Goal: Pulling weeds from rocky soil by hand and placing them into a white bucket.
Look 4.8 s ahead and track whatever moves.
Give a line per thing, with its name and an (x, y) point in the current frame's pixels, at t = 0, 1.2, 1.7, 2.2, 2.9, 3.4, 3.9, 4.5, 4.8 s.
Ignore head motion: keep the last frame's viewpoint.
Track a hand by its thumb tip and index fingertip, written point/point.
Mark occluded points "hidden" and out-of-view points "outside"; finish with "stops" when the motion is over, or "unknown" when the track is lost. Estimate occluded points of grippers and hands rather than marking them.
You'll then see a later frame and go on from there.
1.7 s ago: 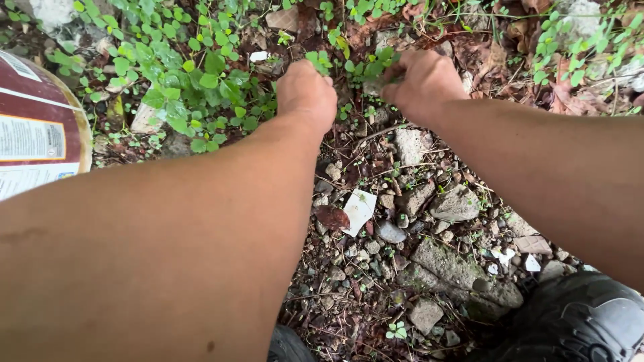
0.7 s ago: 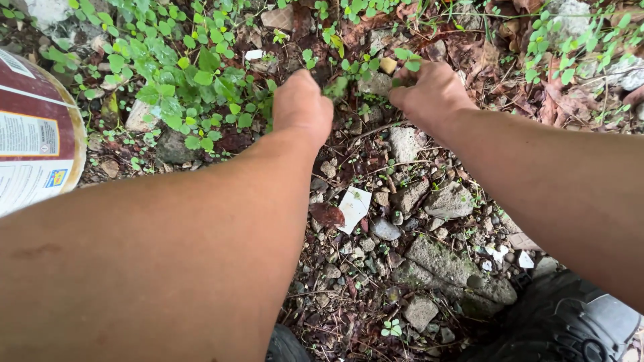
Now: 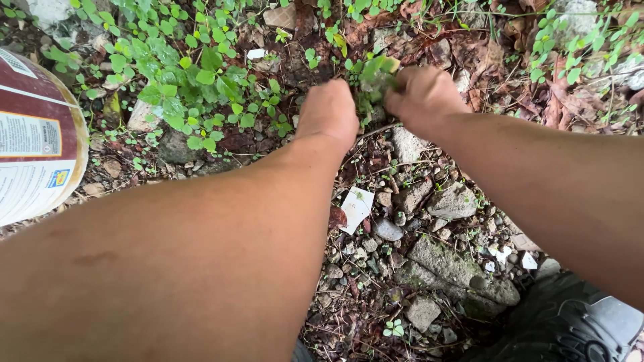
bunch of small green weeds: (378, 72) (394, 58) (380, 80) (405, 62) (366, 82) (368, 73) (366, 89) (389, 67) (384, 123)
left hand: (338, 108)/(343, 107) (356, 99)/(360, 98) (349, 84)/(355, 92) (344, 90)/(342, 85) (331, 82)/(332, 82) (336, 84)/(343, 64) (342, 83)/(342, 83) (356, 122)/(360, 113) (366, 154)/(377, 152)
right hand: (394, 102)/(391, 93) (402, 89)/(404, 91) (381, 100)/(390, 93) (403, 78)/(408, 83) (378, 100)/(375, 95) (382, 99)/(377, 91) (378, 110)/(376, 111) (401, 93)/(400, 94) (400, 127)/(395, 128)

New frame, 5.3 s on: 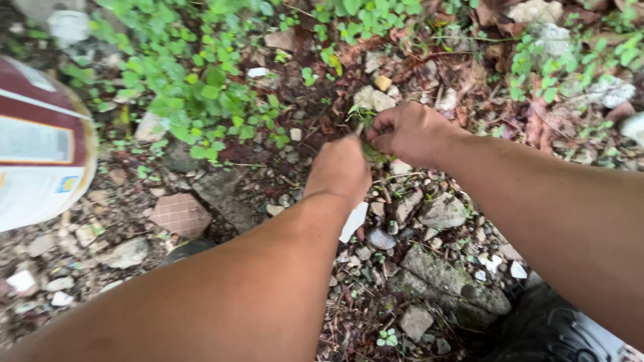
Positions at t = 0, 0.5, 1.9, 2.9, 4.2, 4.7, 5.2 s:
bunch of small green weeds: (368, 139) (308, 118) (304, 63) (296, 75) (295, 72) (270, 100) outside
left hand: (356, 164)/(357, 161) (292, 144)/(268, 127) (256, 147)/(230, 143) (275, 147)/(271, 145) (272, 134)/(269, 126) (273, 120)/(265, 119) outside
right hand: (376, 145)/(373, 140) (329, 138)/(328, 141) (317, 90)/(323, 92) (312, 108)/(319, 110) (310, 108)/(315, 108) (287, 113)/(291, 112) outside

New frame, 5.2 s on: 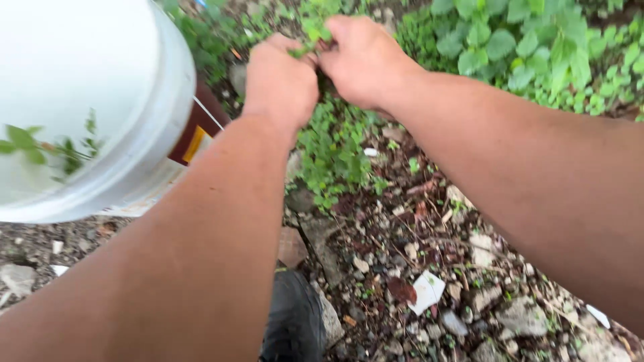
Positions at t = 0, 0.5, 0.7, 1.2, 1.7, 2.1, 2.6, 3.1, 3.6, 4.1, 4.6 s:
bunch of small green weeds: (314, 34) outside outside (127, 12) (186, 36) hidden hidden hidden hidden hidden hidden
left hand: (315, 60)/(310, 57) outside (91, 39)/(76, 47) (122, 99)/(105, 108) (148, 28)/(150, 30) (308, 112)/(302, 111) (354, 192)/(320, 181) (328, 181)/(311, 178) (360, 205)/(338, 196) (354, 201)/(347, 197) (360, 209)/(364, 212)
right hand: (321, 62)/(325, 55) (128, 2)/outside (91, 49)/(93, 37) (123, 100)/(96, 88) (191, 64)/(167, 20) (335, 111)/(329, 86) (377, 172)/(374, 151) (401, 198)/(402, 180) (410, 223)/(408, 204) (424, 237)/(419, 212) (437, 215)/(433, 204)

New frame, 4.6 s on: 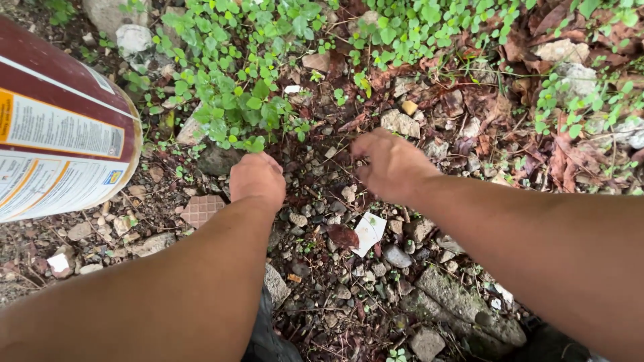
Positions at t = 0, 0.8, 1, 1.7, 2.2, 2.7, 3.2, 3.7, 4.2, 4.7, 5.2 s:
tall leafy weed clump: (241, 107) (241, 107) (241, 107) (241, 107) (241, 107) (229, 100) (236, 96) (241, 91) (243, 87) (237, 81) (230, 72)
left hand: (274, 172)/(280, 174) (282, 173)/(284, 177) (284, 173)/(287, 178) (276, 172)/(281, 169) (252, 142)/(231, 147) (230, 136)/(214, 139) (248, 138)/(228, 128) (277, 133)/(261, 125) (290, 122)/(261, 128) (285, 125)/(280, 124) (278, 111)/(278, 106)
right hand: (362, 170)/(357, 154) (394, 133)/(387, 133) (394, 124)/(392, 125) (387, 133)/(386, 141) (378, 149)/(374, 150) (383, 149)/(378, 154) (383, 150)/(376, 153) (378, 149)/(372, 151) (378, 147)/(369, 150) (375, 141)/(368, 144) (374, 141)/(368, 142)

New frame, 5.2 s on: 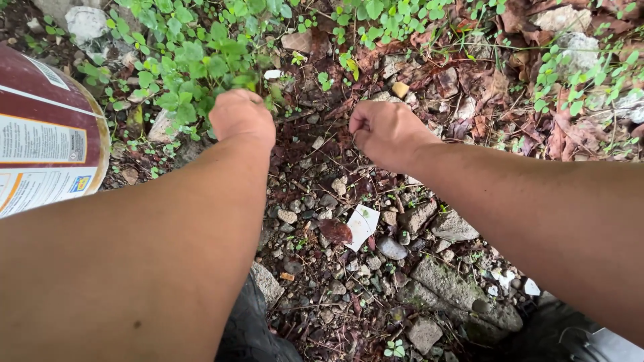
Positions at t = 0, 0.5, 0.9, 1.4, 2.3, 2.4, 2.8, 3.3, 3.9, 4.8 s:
tall leafy weed clump: (206, 70) (211, 73) (205, 73) (215, 83) (215, 83) (215, 83) (215, 83) (195, 69) (192, 77) (213, 84)
small green weed sprig: (324, 80) (324, 80) (324, 80) (329, 81) (373, 60) (366, 70) (357, 75) (353, 81) (352, 85) (348, 94)
left hand: (263, 109)/(262, 103) (285, 112)/(261, 99) (264, 106)/(266, 107) (294, 126)/(298, 120) (309, 166)/(306, 151) (311, 158)/(307, 152) (291, 125)/(279, 117) (269, 102)/(259, 92) (247, 116)/(251, 107) (291, 130)/(275, 119)
right hand: (366, 137)/(360, 138) (364, 133)/(358, 135) (362, 125)/(354, 126) (353, 86)/(332, 70) (376, 71)/(369, 74) (376, 75)/(365, 75) (362, 88)/(365, 88) (355, 94)/(358, 96) (356, 99)/(359, 101) (351, 106)/(354, 108)

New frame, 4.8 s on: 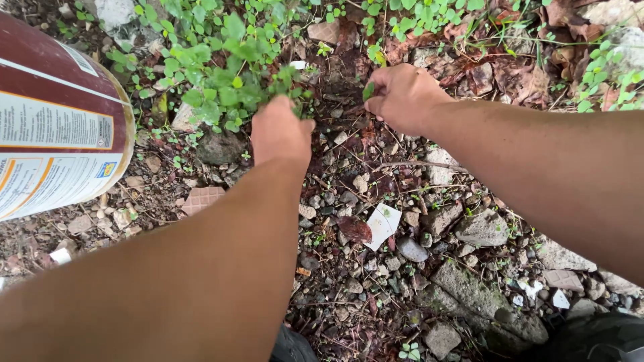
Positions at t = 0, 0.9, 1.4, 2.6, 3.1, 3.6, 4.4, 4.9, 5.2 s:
tall leafy weed clump: (233, 78) (233, 82) (233, 82) (185, 69) (189, 70) (182, 57) (186, 68) (161, 56) (139, 77)
small green weed sprig: (368, 92) (373, 60) (383, 65) (365, 94) (366, 96) (365, 94) (368, 99) (363, 101) (363, 101)
left hand: (309, 127)/(294, 115) (341, 145)/(320, 105) (327, 131)/(332, 127) (235, 97)/(233, 101) (247, 107)/(230, 104) (226, 109)/(219, 110) (249, 124)/(228, 109) (232, 115)/(220, 97) (224, 123)/(215, 112)
right hand: (372, 104)/(374, 106) (373, 70)/(370, 46) (378, 69)/(376, 72) (361, 104)/(358, 108) (362, 105)/(360, 111) (360, 103)/(359, 110) (362, 111)/(359, 115) stops

